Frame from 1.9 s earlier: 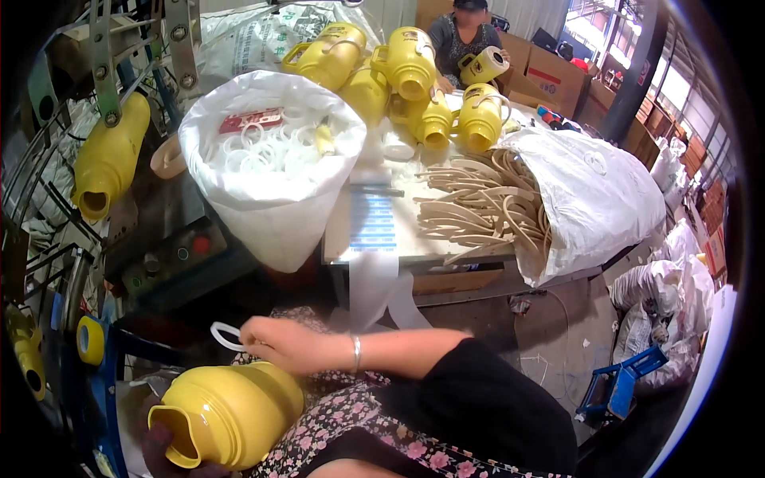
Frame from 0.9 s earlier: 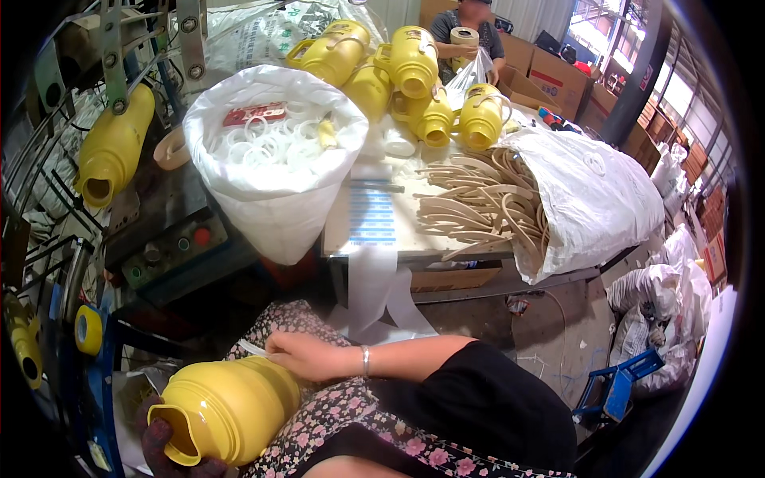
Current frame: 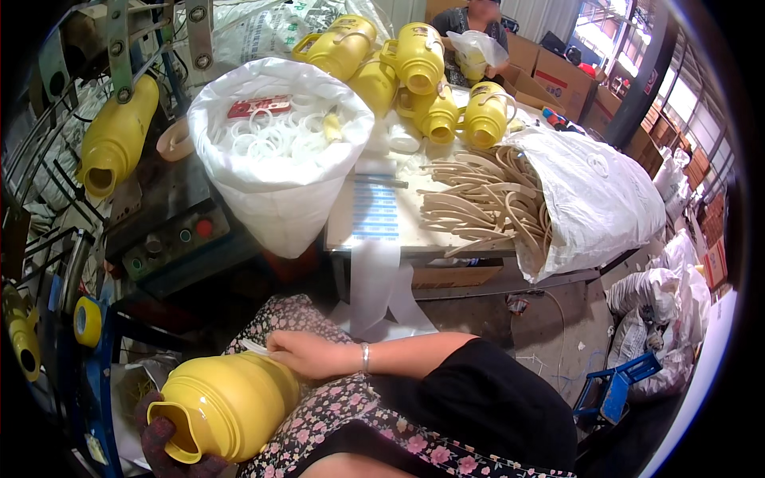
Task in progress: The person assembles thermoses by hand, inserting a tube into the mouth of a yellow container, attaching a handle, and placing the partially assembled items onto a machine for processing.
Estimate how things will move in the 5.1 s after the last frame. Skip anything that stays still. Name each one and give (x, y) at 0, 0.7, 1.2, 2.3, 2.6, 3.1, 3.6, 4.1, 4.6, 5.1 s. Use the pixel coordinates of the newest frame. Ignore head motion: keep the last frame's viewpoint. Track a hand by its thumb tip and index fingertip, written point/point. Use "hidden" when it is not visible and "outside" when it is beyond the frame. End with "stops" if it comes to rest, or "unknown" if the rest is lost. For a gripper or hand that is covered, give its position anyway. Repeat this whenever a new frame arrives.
yellow thermos shell: (227, 405) (226, 406) (254, 407) (243, 371) (228, 388) (233, 312) (214, 340) (208, 342) (212, 345) (216, 352)
white plastic ring: (256, 348) (261, 332) (239, 388) (209, 374) (200, 400) hidden hidden hidden hidden hidden
blue and white sticker: hidden hidden hidden hidden hidden hidden hidden hidden (376, 230) (238, 319)
left hand: (211, 459)/(168, 419) (222, 471)/(153, 424) (277, 439)/(233, 382) (226, 453)/(173, 389) (164, 403)/(156, 377) (312, 365)/(310, 362) (301, 352)/(291, 366) (312, 363)/(291, 370) (301, 349)/(283, 353) (291, 356)/(282, 356)
right hand: (273, 356)/(274, 352) (274, 319)/(267, 307) (269, 402)/(267, 390) (340, 173)/(322, 150) (394, 241)/(397, 231) (365, 239)/(364, 226) (367, 230)/(367, 223) (370, 232)/(370, 221) (377, 245)/(374, 238) (240, 318)/(212, 259)

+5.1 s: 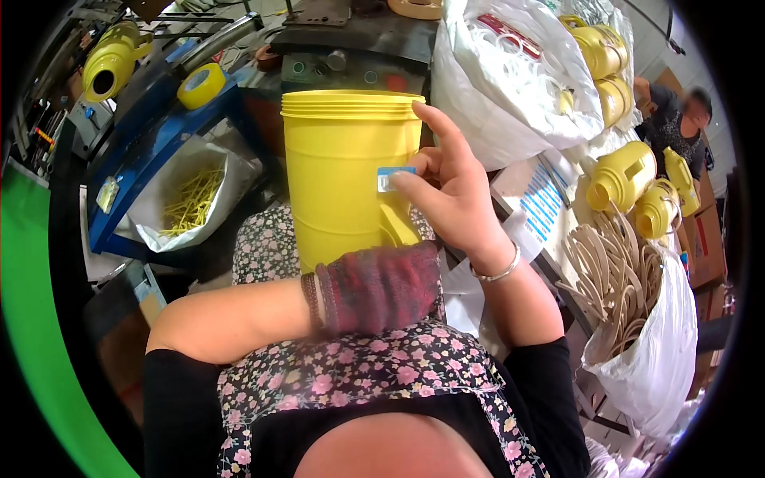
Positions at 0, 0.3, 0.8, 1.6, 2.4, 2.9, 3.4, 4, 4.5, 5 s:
yellow thermos shell: (351, 189) (280, 168) (304, 125) (109, 64) (108, 72) stops
yellow thermos shell: (112, 62) (112, 62) (93, 66) (129, 264) (392, 57) (509, 133) (362, 4) outside outside outside
yellow thermos shell: outside outside outside outside outside outside (197, 236) (187, 199) (249, 212) (319, 239)
blue and white sticker: (396, 178) (276, 126) hidden hidden hidden hidden hidden hidden hidden hidden
left hand: (414, 249)/(407, 243) (341, 202)/(362, 179) (122, 99)/(110, 88) (104, 351)/(101, 342) (126, 74)/(128, 53) (291, 37)/(291, 19) (123, 261)/(124, 234) (128, 222)/(116, 187) (137, 146)/(142, 117) (229, 154)/(244, 126)
right hand: (400, 178)/(417, 108) (402, 205)/(418, 148) (421, 177)/(396, 168) (112, 62)/(120, 71) (572, 159)/(555, 121) (565, 270)/(547, 236) (385, 108)/(369, 101) outside (377, 97)/(373, 100) (619, 305)/(624, 304)

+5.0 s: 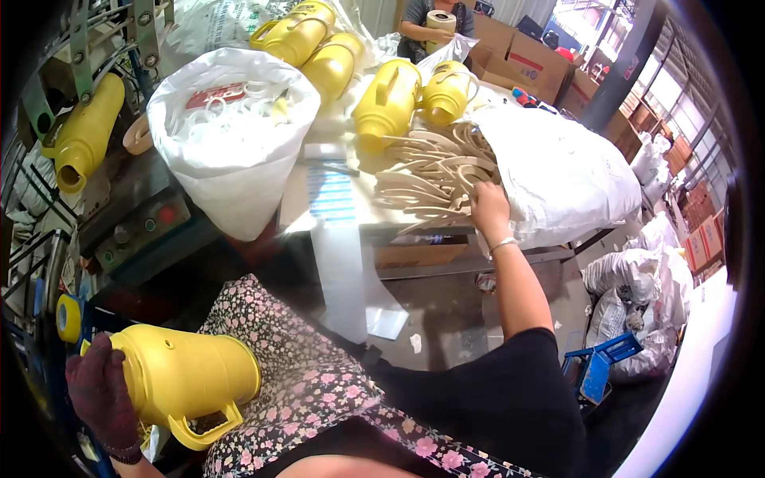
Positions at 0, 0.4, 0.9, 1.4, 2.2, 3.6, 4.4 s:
yellow thermos shell: (177, 374) (152, 362) (179, 355) (186, 345) (168, 357) (432, 66) hidden
beige curved handle: (469, 173) (233, 91) (102, 247) (107, 252) (89, 255) (459, 44) hidden
left hand: (104, 362)/(96, 340) (100, 340)/(92, 315) (119, 330)/(124, 315) (126, 307)/(137, 309) (110, 325)/(112, 315) (141, 362)/(137, 333) outside
right hand: (473, 193)/(476, 188) (261, 120)/(268, 132) (159, 282)/(158, 280) (178, 270)/(170, 273) (157, 252)/(159, 247) (483, 119)/(468, 115) (227, 242)/(225, 235)

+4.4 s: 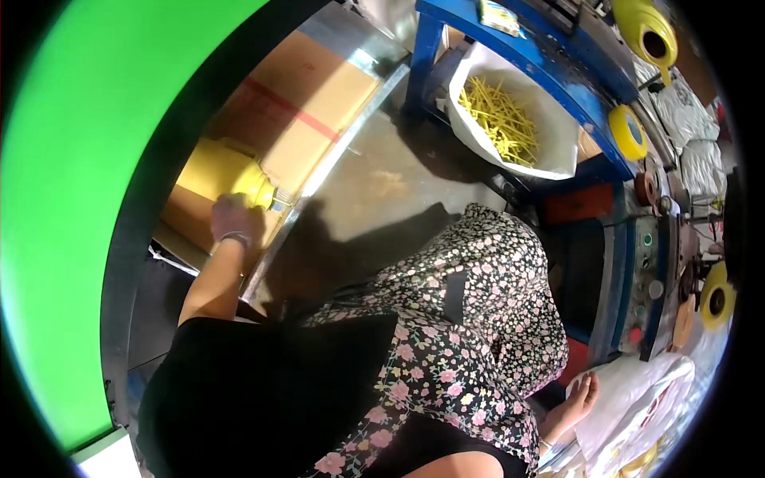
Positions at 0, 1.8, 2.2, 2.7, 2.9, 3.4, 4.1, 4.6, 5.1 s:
yellow thermos shell: (222, 174) (528, 296) (590, 195) (587, 286) (593, 259) (599, 83) (620, 422) (610, 433) (606, 433)
white plastic ring: hidden hidden hidden hidden hidden (650, 385) (647, 416) (599, 429) (603, 425)
yellow plastic scrap stick: (282, 201) (596, 358) (612, 197) (554, 355) (575, 329) hidden hidden hidden hidden
left hand: (257, 211)/(250, 207) (532, 242)/(557, 208) (564, 179)/(593, 141) (538, 325)/(557, 318) (554, 258)/(576, 246) (544, 59)/(566, 43) (576, 433)/(638, 403) (570, 438)/(604, 426) (561, 451)/(589, 448)
right hand: (591, 378)/(595, 370) (553, 389)/(579, 375) (640, 386)/(658, 374) (573, 315)/(579, 322) (592, 324)/(594, 323) (639, 387)/(647, 379) (639, 434)/(653, 416) (583, 455)/(601, 450) (582, 454)/(587, 451)

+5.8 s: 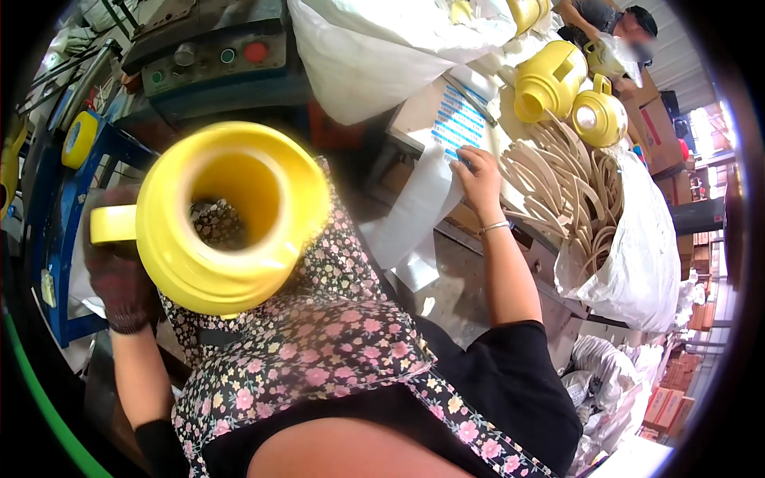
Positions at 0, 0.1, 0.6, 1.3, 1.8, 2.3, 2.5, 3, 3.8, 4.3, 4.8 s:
yellow thermos shell: hidden hidden hidden hidden hidden (82, 342) (70, 333) (255, 103) (247, 8) outside outside
yellow thermos shell: outside outside outside outside outside outside outside outside (74, 277) (146, 289) (150, 246)
yellow thermos shell: (233, 217) (234, 203) (233, 171) (92, 236) (96, 90) hidden hidden hidden hidden hidden hidden
blue and white sticker: hidden hidden hidden hidden hidden (72, 283) (76, 260) (83, 165) outside hidden hidden
blue and white sticker: (457, 154) (461, 151) (326, 150) hidden hidden hidden hidden hidden hidden hidden hidden
left hand: (125, 237)/(116, 202) (157, 203)/(154, 167) (321, 284)/(328, 272) (86, 168)/(70, 143) unknown
right hand: (456, 165)/(461, 151) (458, 162)/(464, 150) (346, 142)/(344, 137) (246, 206)/(234, 153) (190, 31)/(180, 55) unknown

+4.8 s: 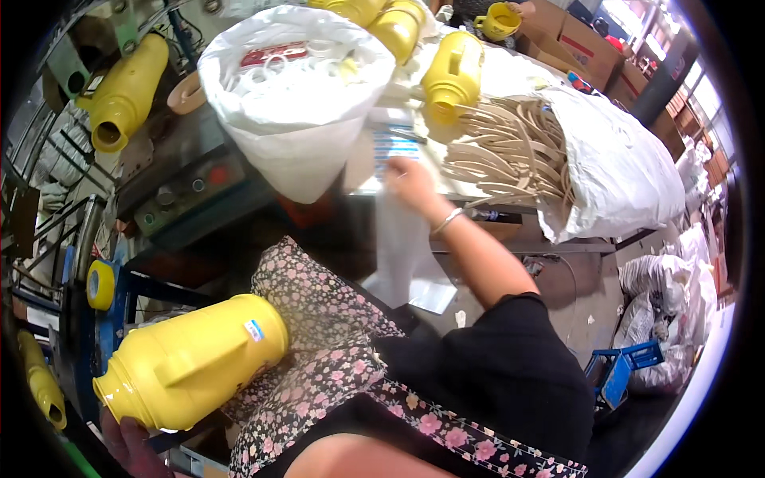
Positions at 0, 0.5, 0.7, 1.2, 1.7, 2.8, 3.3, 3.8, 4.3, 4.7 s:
yellow thermos shell: (194, 362) (206, 337) (220, 327) (225, 325) (225, 325) (241, 308) (352, 249) (528, 55) (507, 71) (507, 71)
yellow thermos shell: (453, 75) (453, 75) (453, 75) (453, 75) (453, 75) (453, 75) (453, 75) (453, 75) (455, 75) (448, 42)
beige curved handle: hidden (514, 125) (565, 90) (389, 82) (94, 204) (125, 229) (363, 194) (532, 30) hidden hidden
left hand: (140, 428)/(126, 414) (131, 370)/(123, 351) (161, 358)/(149, 337) (137, 320)/(98, 256) (119, 318)/(126, 289) (187, 300)/(163, 277) (234, 294)/(237, 269) (224, 281)/(224, 268) (198, 330)/(201, 318) (206, 337)/(205, 327)
right hand: (386, 171)/(384, 165) (527, 157)/(529, 157) (560, 108)/(555, 108) (406, 85)/(386, 74) (182, 246)/(176, 234) (216, 338)/(176, 244) (477, 157)/(458, 153) (547, 79)/(534, 81) (439, 100)/(446, 112) (420, 56)/(432, 58)

